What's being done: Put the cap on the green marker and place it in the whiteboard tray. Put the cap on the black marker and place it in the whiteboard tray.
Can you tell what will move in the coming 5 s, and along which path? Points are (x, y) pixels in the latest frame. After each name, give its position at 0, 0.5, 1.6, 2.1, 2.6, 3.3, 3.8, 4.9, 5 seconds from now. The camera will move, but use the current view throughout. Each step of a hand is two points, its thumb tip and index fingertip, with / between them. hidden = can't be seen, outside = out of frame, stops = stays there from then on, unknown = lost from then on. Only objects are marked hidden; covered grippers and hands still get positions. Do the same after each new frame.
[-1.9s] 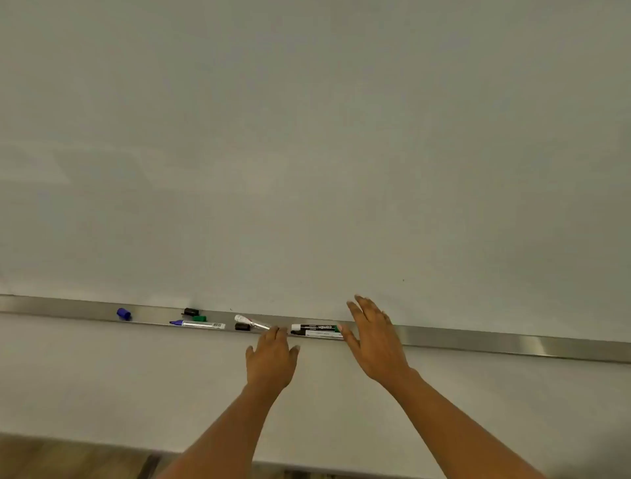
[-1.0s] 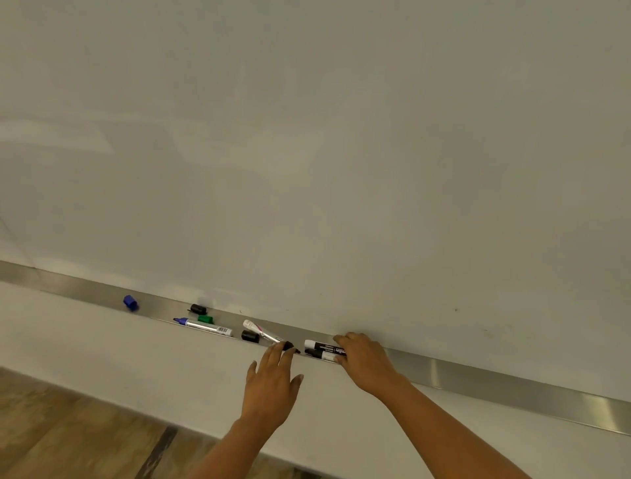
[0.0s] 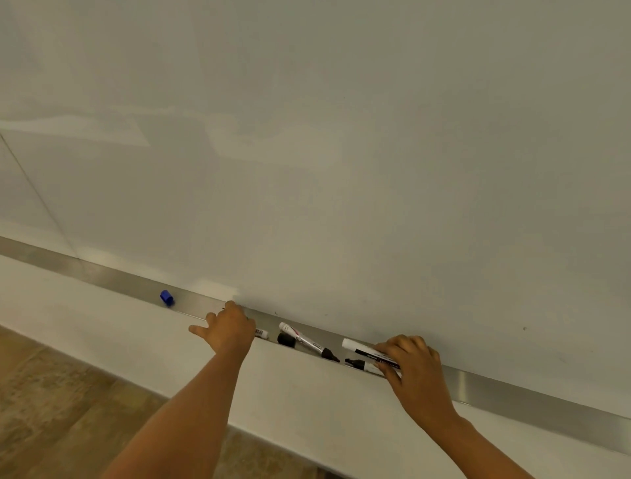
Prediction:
green marker: (373, 353) (375, 349) (416, 357) (395, 395) (405, 410) (406, 402) (454, 392) (502, 417) (502, 417)
green marker cap: hidden hidden (360, 359) (330, 347) (344, 349) (349, 350) (405, 363) hidden hidden
left hand: (242, 321)/(236, 318) (247, 308)/(243, 303) (355, 354)/(361, 352) (338, 345)/(331, 337) (336, 332)/(336, 331) (342, 334)/(341, 332) (327, 368)/(334, 371) (274, 326)/(271, 325) (282, 327)/(271, 323)
right hand: (377, 358)/(374, 350) (380, 357)/(377, 347) (385, 354)/(390, 344) (374, 377)/(373, 361) (378, 379)/(371, 345) (381, 368)/(367, 363) (442, 387)/(436, 372) (379, 397)/(387, 384) (379, 394)/(387, 382)

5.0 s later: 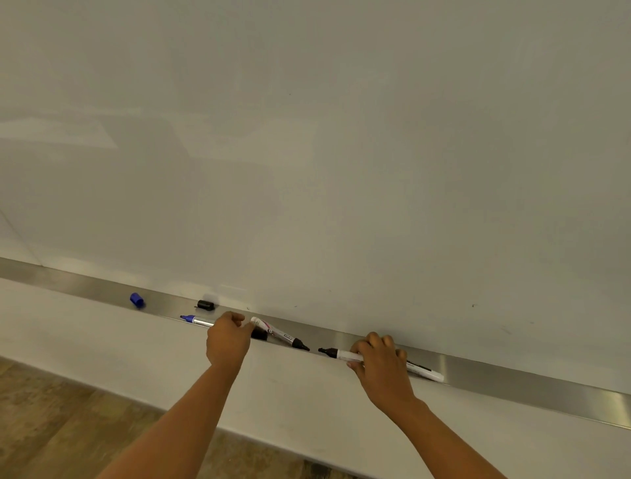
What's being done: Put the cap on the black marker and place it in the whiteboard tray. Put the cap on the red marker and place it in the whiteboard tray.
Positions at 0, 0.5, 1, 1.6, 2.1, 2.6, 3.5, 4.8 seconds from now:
black marker: (348, 356) (358, 345) (358, 345) (355, 358) (328, 348) (333, 347) (372, 340) (396, 358)
black marker cap: (259, 334) (268, 337) (299, 333) (314, 339) (309, 333) (312, 327) (347, 334) (364, 350)
left hand: (253, 321)/(243, 319) (271, 330)/(256, 319) (296, 326)/(294, 325) (310, 326)/(313, 327) (301, 315)/(308, 311) (303, 306)/(313, 304) (291, 342)/(284, 325) (256, 344)/(261, 329)
right hand: (348, 378)/(354, 366) (352, 354)/(355, 351) (351, 344)/(348, 331) (346, 351)/(343, 339) (324, 365)/(330, 347) (328, 340)/(327, 327) (383, 336)/(371, 323) (308, 334)/(302, 335)

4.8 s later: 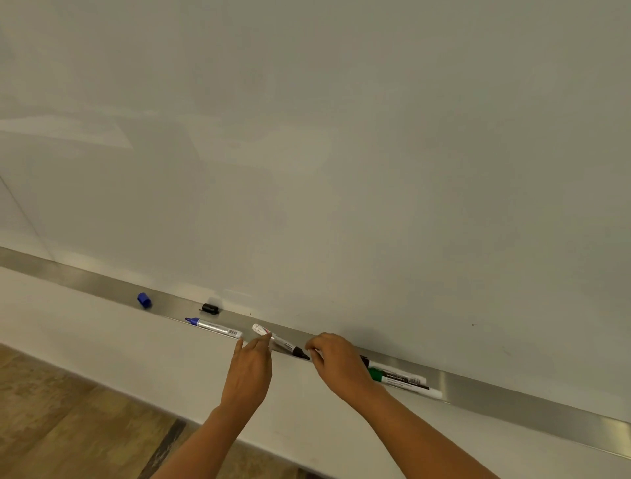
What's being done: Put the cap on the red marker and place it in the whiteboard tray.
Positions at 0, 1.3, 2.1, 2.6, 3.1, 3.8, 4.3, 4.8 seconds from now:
black-tipped marker with red label: (280, 341) (210, 313) (174, 274) (190, 288) (207, 300) (251, 309) (190, 317) (190, 322)
black marker cap with clip: hidden (213, 308) (257, 323) (260, 329) (264, 334) (263, 323) (256, 330) (265, 329)
left hand: (258, 350)/(263, 336) (221, 311)/(218, 308) (275, 336)/(271, 321) (279, 340)/(276, 326) (283, 345)/(280, 331) (269, 321)/(275, 310) (263, 316)/(267, 320) (270, 317)/(278, 325)
right hand: (310, 344)/(303, 344) (283, 334)/(284, 331) (298, 309)/(300, 300) (299, 313)/(301, 305) (306, 317)/(308, 312) (329, 312)/(328, 310) (301, 324)/(302, 319) (295, 328)/(296, 322)

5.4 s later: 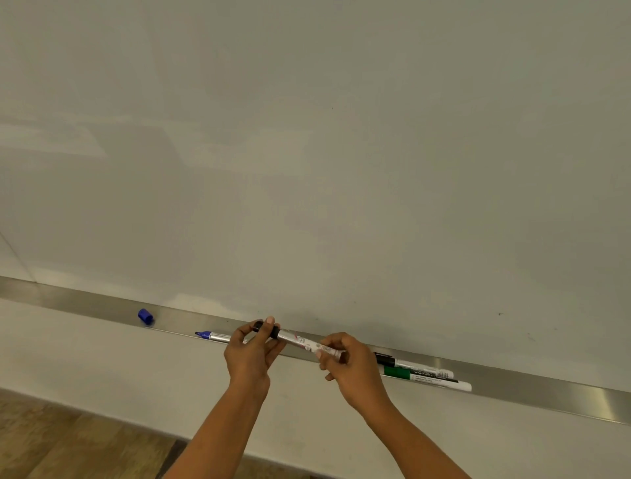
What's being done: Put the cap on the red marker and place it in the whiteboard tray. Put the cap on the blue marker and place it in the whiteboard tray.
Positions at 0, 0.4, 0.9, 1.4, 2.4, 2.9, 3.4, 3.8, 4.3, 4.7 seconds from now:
black-tipped marker with red label: (304, 343) (293, 342) (294, 339) (300, 341) (323, 353) (315, 356) (310, 356) stops
black marker cap with clip: (267, 329) (271, 328) (275, 323) (282, 322) (298, 347) (291, 351) stops
blue marker: (217, 337) (217, 337) (217, 337) (217, 337) (217, 337) (237, 340) (258, 337) (242, 328) (256, 326) (259, 331)
blue marker cap: (146, 316) (146, 316) (146, 316) (146, 316) (146, 316) (146, 316) (146, 316) (146, 316) (170, 319) (189, 321)
left hand: (270, 321)/(265, 320) (266, 317)/(266, 315) (271, 309)/(269, 304) (279, 309)/(278, 304) (262, 338)/(259, 325) (236, 340)/(249, 327) (262, 361)/(272, 347) (251, 323)/(247, 301) (156, 311)/(143, 319) (151, 315)/(152, 320)
right hand: (315, 350)/(315, 346) (301, 344)/(297, 338) (302, 343)/(306, 366) (310, 345)/(299, 357) (332, 381)/(327, 365) (321, 368)/(314, 356) (285, 341)/(289, 333) (297, 337)/(293, 335) (315, 345)/(311, 341) (317, 352)/(314, 347)

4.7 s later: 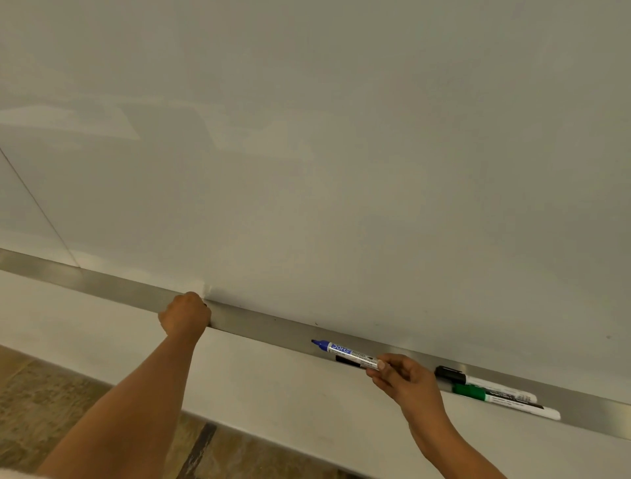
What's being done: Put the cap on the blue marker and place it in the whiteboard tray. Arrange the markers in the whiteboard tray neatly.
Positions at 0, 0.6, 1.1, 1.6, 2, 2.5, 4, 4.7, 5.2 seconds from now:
blue marker: (349, 354) (372, 358) (382, 377) (391, 386) (402, 397) (431, 407) outside outside outside
blue marker cap: (239, 320) (274, 326) (311, 341) (322, 345) (332, 349) (338, 342) (596, 416) outside outside
left hand: (196, 309)/(197, 314) (277, 323)/(275, 319) (311, 333)/(307, 335) (324, 338)/(320, 337) (324, 330)/(323, 339) (324, 320)/(324, 325) (497, 423)/(424, 367) (539, 422)/(447, 370) (495, 408)/(460, 379)
right hand: (380, 363)/(376, 357) (391, 364)/(384, 352) (393, 371)/(387, 360) (394, 370)/(390, 360) (379, 368)/(370, 353) (376, 367)/(366, 343) (623, 443)/(597, 416) outside (572, 431)/(556, 403)

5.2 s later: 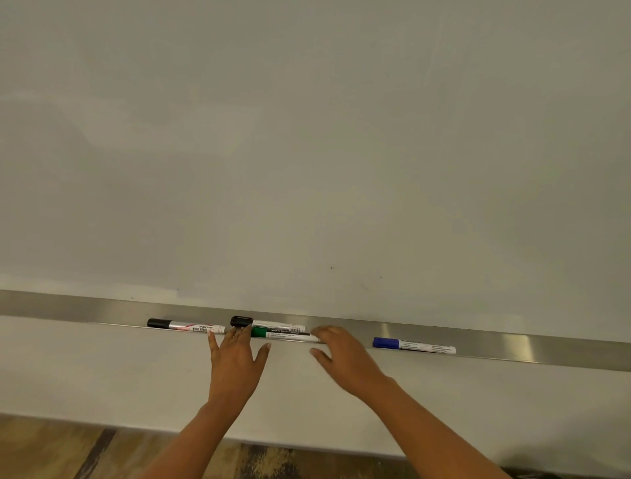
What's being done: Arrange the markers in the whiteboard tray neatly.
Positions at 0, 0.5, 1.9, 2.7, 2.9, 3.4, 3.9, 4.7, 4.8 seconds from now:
green marker: (288, 336) (304, 333) (425, 339) (413, 338) stops
green marker cap: (258, 332) (277, 332) (381, 335) stops
black marker: (271, 326) (271, 326) (271, 326) (271, 326) (271, 326) (307, 337) (313, 338) (331, 339) (330, 339)
black marker cap: (242, 321) (242, 321) (242, 321) (242, 321) (242, 321) (280, 333) (290, 335) (308, 336) (308, 337)
left hand: (265, 340)/(248, 324) (276, 337)/(267, 323) (277, 361)/(266, 342) (277, 367)/(267, 349) (278, 374)/(270, 352) (278, 353)/(272, 356) (277, 355)/(266, 350) (277, 367)/(268, 354) (279, 367)/(270, 352)
right hand: (312, 346)/(311, 328) (329, 330)/(321, 320) (393, 335)/(392, 336) (327, 337)/(327, 330) (297, 336)/(291, 321) (331, 339)/(324, 336) (322, 341)/(320, 339) (339, 341)/(338, 336) (337, 342)/(335, 334)

